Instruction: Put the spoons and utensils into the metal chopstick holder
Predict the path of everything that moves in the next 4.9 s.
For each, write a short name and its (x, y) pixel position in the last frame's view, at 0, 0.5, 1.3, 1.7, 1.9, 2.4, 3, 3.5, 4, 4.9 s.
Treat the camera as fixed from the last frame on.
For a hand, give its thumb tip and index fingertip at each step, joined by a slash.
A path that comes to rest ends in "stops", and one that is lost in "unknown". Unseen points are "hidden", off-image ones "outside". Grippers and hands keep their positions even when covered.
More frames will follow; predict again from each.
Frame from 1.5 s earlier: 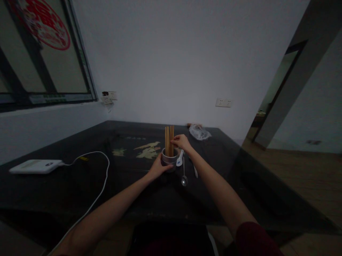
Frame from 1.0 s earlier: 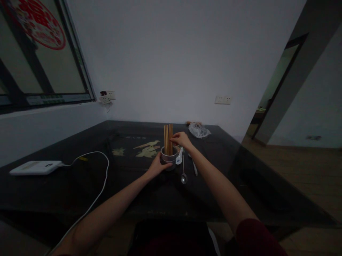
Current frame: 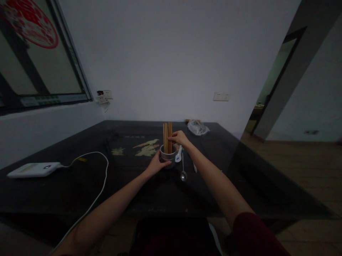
left hand: (171, 162)/(167, 149) (171, 162)/(167, 149) (171, 162)/(166, 148) (170, 162)/(162, 143) (166, 155)/(159, 140) (164, 151)/(164, 142) (164, 150)/(165, 141) (163, 150)/(163, 142) (162, 148)/(162, 142) (178, 176)/(181, 178)
right hand: (166, 139)/(170, 140) (167, 139)/(170, 141) (167, 140)/(169, 140) (171, 141)/(171, 137) (175, 144)/(172, 140) (172, 149)/(168, 141) (172, 149)/(168, 141) (172, 147)/(171, 141) (177, 143)/(175, 138) (191, 152)/(190, 152)

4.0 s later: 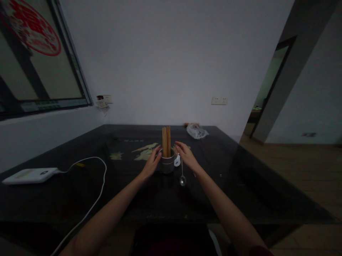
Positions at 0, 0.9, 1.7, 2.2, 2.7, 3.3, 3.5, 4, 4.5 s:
short steel spoon: (193, 167) (194, 166) (195, 166) (194, 161) (194, 160) (194, 159) (194, 159) (194, 158) (193, 162)
left hand: (161, 152)/(161, 146) (177, 181)/(180, 183) (180, 186)/(180, 189) (180, 186)/(179, 189) (180, 185)/(179, 188) (180, 185)/(178, 188) (179, 185)/(178, 187) (179, 184)/(178, 187) (177, 180)/(177, 183)
right hand: (176, 146)/(174, 142) (190, 156)/(189, 156) (192, 162)/(190, 160) (190, 161)/(192, 159) (193, 160)/(194, 159) (195, 161)/(196, 160) (196, 161)/(196, 160) (196, 159)/(196, 160) (189, 156)/(189, 158)

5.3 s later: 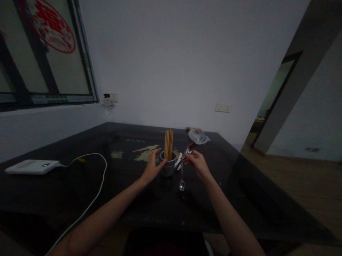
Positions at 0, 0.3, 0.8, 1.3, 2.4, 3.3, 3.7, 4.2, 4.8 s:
short steel spoon: (184, 156) (187, 144) (176, 149) (174, 149) (173, 152) stops
left hand: (165, 160)/(161, 149) (169, 166)/(161, 151) (170, 169)/(166, 154) (170, 169)/(167, 156) (170, 169)/(167, 156) (170, 169)/(166, 155) (170, 169)/(166, 155) (170, 166)/(165, 153) (159, 157)/(160, 152)
right hand: (185, 154)/(186, 154) (188, 141)/(189, 143) (176, 146)/(177, 146) (174, 147)/(175, 149) (174, 150)/(175, 154) (181, 145)/(180, 148) (191, 157)/(189, 163) (188, 163)/(187, 166) (186, 167)/(185, 167)

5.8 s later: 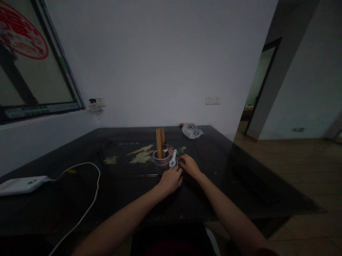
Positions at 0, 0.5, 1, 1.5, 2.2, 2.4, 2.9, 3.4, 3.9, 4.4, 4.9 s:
white ceramic soup spoon: (173, 159) (173, 159) (173, 159) (178, 157) (186, 153) (187, 150) (186, 148) (157, 139) (152, 145) (153, 147) (154, 148)
left hand: (182, 178)/(181, 174) (183, 179)/(183, 175) (184, 178)/(185, 173) (184, 174)/(187, 170) (187, 163)/(189, 162) (188, 155)/(190, 155) (187, 147)/(187, 150) (159, 139)/(158, 140) (152, 144)/(151, 144) stops
right hand: (180, 162)/(178, 161) (181, 160)/(176, 157) (176, 150)/(176, 149) unknown

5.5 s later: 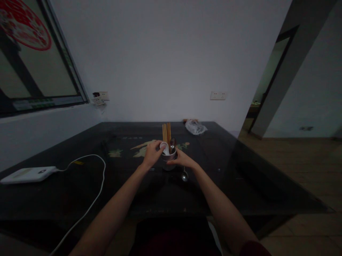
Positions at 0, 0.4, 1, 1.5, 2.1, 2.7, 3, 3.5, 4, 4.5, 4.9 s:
left hand: (165, 146)/(165, 145) (166, 147)/(167, 148) (164, 147)/(166, 145) (161, 143)/(163, 143) (162, 144)/(162, 145) (161, 144)/(162, 145) (161, 144)/(162, 145) (160, 143)/(160, 143) (157, 141)/(159, 141) (164, 146)/(165, 146) (171, 165)/(174, 167)
right hand: (167, 164)/(166, 149) (167, 164)/(167, 149) (167, 164)/(167, 148) (168, 166)/(167, 149) (169, 166)/(167, 151) (169, 166)/(167, 149) (169, 167)/(167, 149) (171, 167)/(168, 151) (178, 163)/(174, 146) (188, 158)/(183, 155) (189, 162)/(181, 162)

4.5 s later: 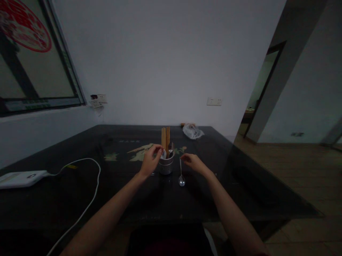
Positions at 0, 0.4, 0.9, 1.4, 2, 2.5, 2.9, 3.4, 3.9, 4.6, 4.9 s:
long-handled round steel spoon: (181, 174) (181, 174) (181, 177) (177, 176) (179, 166) (191, 143) (168, 138) (161, 146) (157, 151) stops
left hand: (161, 150)/(163, 150) (168, 170)/(171, 171) (173, 176)/(175, 179) (171, 172)/(172, 176) (165, 159)/(157, 148) (169, 165)/(162, 152) stops
right hand: (185, 162)/(180, 160) (186, 167)/(178, 166) (183, 173)/(178, 174) (184, 174)/(179, 175) (182, 167)/(179, 167) (190, 143)/(192, 142) (167, 139)/(169, 140) (162, 149)/(162, 150) (160, 152)/(159, 153) (181, 152)/(180, 158) (174, 157)/(177, 156)

